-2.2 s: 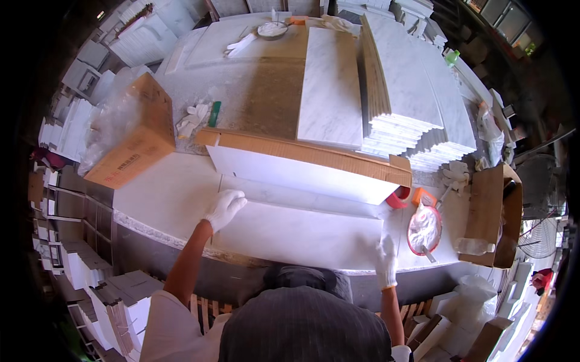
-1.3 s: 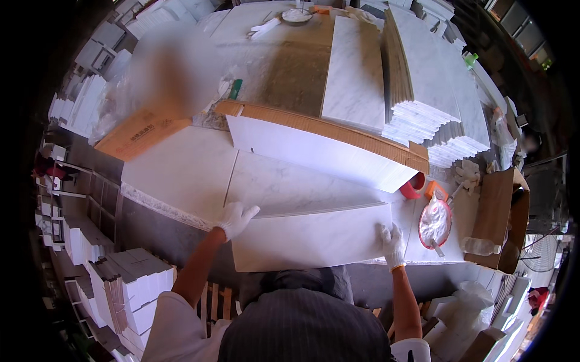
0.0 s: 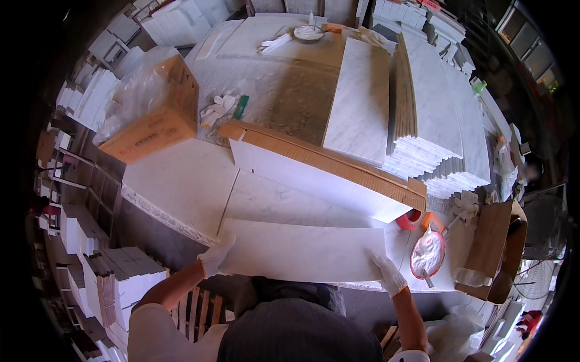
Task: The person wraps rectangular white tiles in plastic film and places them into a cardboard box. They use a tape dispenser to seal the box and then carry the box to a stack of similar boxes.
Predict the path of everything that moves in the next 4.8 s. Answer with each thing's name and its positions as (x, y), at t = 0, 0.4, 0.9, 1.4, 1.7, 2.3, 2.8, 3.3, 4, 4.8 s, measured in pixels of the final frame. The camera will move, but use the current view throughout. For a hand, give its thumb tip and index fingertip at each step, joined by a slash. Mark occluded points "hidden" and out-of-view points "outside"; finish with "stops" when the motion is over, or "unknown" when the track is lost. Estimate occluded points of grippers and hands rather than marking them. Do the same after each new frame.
stack of white marble tiles: (302, 252) (298, 251) (301, 251) (304, 236) (307, 231) (307, 230) (306, 228) (313, 230) (310, 226) (310, 226)
long white cardboard box: (319, 174) (319, 174) (319, 174) (319, 174) (319, 174) (319, 174) (319, 174) (319, 178) (331, 135) (371, 141)
left hand: (233, 236)/(239, 246) (241, 211)/(233, 227) (238, 192)/(239, 203) (235, 185)/(233, 193) (229, 183)/(234, 177) (226, 181)/(236, 172) (235, 173)/(232, 158) (318, 168)/(329, 156) (301, 72)/(327, 63) outside
right hand: (374, 255)/(367, 252) (377, 257)/(369, 264) (387, 246)/(376, 254) (399, 247)/(381, 253) (398, 249)/(412, 233) (400, 246)/(403, 229) (402, 245)/(401, 229) (401, 248)/(406, 231) (399, 276)/(447, 179) (469, 243)/(492, 200)

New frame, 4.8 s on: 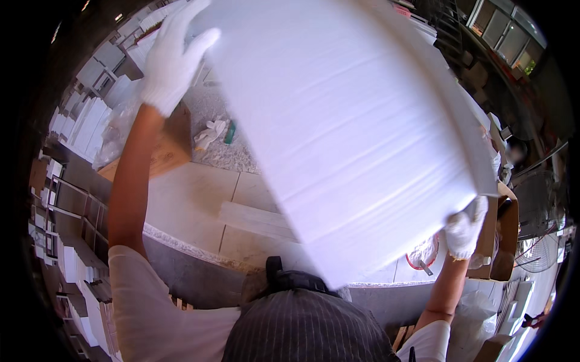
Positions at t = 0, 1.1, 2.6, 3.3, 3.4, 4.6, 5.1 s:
long white cardboard box: (344, 140) (293, 238) (303, 227) (301, 236) (301, 237) (300, 234) (304, 234)
left hand: (205, 33)/(205, 3) (225, 208)/(223, 206) (214, 211)/(217, 211) (211, 211)/(218, 212) (211, 211)/(218, 212) (204, 197)/(207, 191) (216, 207)/(204, 194)
right hand: (448, 213)/(463, 175) (421, 246)/(412, 238) (461, 228)/(439, 210) (430, 247)/(427, 235) (427, 247)/(424, 235) (402, 244)/(402, 233) (407, 254)/(404, 240)

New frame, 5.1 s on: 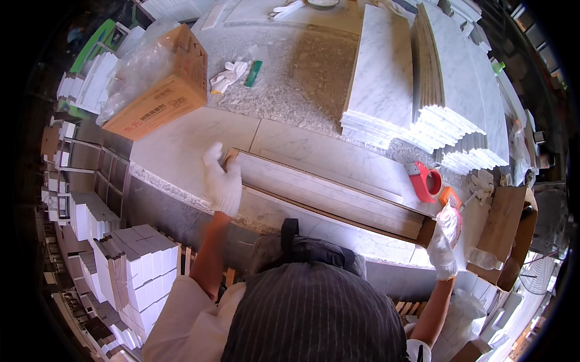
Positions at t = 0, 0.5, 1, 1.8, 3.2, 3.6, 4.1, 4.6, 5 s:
long white cardboard box: (328, 196) (331, 198) (330, 199) (336, 200) (343, 201) (344, 197) (337, 200) (320, 199) (326, 200)
left hand: (231, 160)/(218, 145) (248, 178)/(245, 162) (244, 180)/(244, 163) (241, 178)/(243, 162) (288, 179)/(284, 177) (293, 174)/(291, 174) (323, 227)/(330, 176) (326, 226)/(331, 175) (340, 226)/(353, 180)
right hand: (430, 237)/(430, 221) (415, 225)/(419, 210) (411, 237)/(413, 211) (412, 227)/(413, 208) (407, 246)/(418, 221) (403, 231)/(424, 205) (400, 229)/(413, 204) (386, 243)/(405, 198) (384, 235)/(403, 201)

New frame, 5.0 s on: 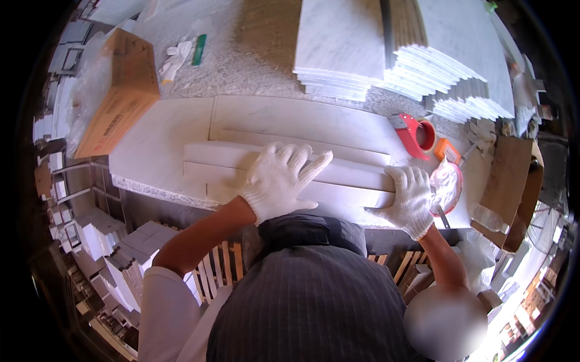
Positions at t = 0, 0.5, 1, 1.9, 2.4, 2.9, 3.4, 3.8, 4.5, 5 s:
long white cardboard box: (295, 176) (306, 177) (282, 174) (313, 178) (308, 176) (297, 174) (279, 175) (260, 185) (255, 176) (272, 176)
red tape dispenser: (414, 136) (414, 136) (414, 136) (414, 136) (414, 136) (426, 128) (307, 188) (309, 198) (292, 198) (258, 186)
left hand: (314, 204)/(321, 149) (316, 201)/(327, 149) (316, 204)/(320, 148) (279, 201)/(288, 167) (278, 200)/(288, 168) (285, 200)/(294, 163) (287, 195)/(282, 150) (256, 197)/(256, 160) (191, 159)/(205, 165) (204, 163)/(205, 154)
right hand: (370, 206)/(389, 167) (386, 222)/(421, 165) (363, 207)/(380, 159) (391, 204)/(426, 173) (417, 164)/(431, 145) (428, 140)/(432, 127) (321, 222)/(323, 192) (319, 224)/(322, 200) (307, 222)/(306, 196) (269, 207)/(279, 184)

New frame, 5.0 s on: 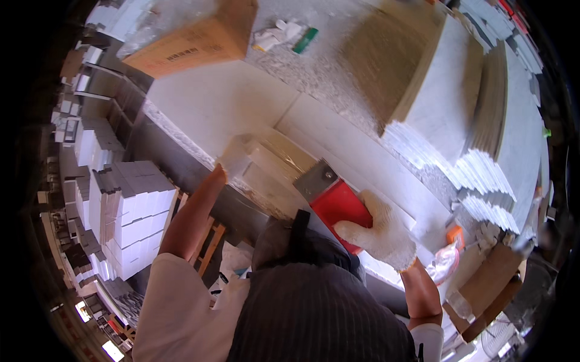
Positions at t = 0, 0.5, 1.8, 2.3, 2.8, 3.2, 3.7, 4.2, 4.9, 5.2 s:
long white cardboard box: (313, 190) (318, 189) (337, 199) (357, 211) (379, 222) (377, 219) (362, 214) (366, 219) (357, 205) (349, 202)
red tape dispenser: (335, 205) (338, 202) (394, 254) (437, 282) (444, 284) (434, 256) (452, 199) (445, 208) stops
left hand: (257, 144)/(259, 136) (266, 166)/(267, 140) (298, 171)/(321, 144) (399, 268)/(420, 233) (410, 262)/(430, 248) (413, 266)/(410, 265) (412, 273)/(423, 257) (306, 145)/(299, 119) (292, 133)/(284, 108) (268, 109)/(277, 115)
right hand: (340, 228)/(350, 211) (343, 224)/(351, 205) (398, 276)/(402, 249) (440, 303)/(445, 285) (447, 290)/(448, 284) (422, 270)/(425, 264) (439, 207)/(445, 207) (441, 242)/(430, 225) (427, 234)/(438, 220) (435, 245)/(424, 231)

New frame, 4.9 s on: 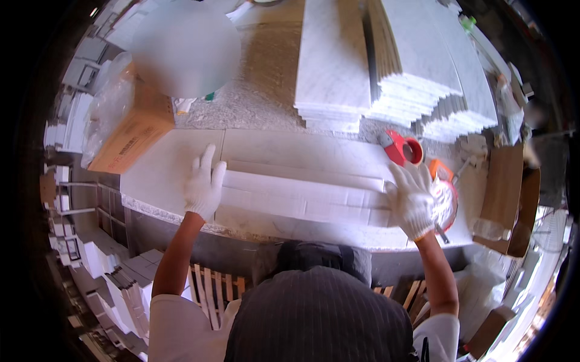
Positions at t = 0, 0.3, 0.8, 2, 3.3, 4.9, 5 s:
long white cardboard box: (304, 195) (301, 196) (302, 203) (299, 224) (283, 207) (279, 216) (277, 211)
left hand: (221, 164)/(210, 149) (199, 156)/(212, 157) (230, 176)/(237, 191) (229, 187)/(237, 192) (201, 226)/(187, 192) (228, 196)/(224, 197) (235, 194)/(231, 193)
right hand: (390, 185)/(393, 166) (413, 191)/(397, 184) (403, 215)/(397, 207) (378, 224)/(371, 223) (400, 224)/(400, 194) (342, 247)/(340, 200) (329, 242)/(328, 197)

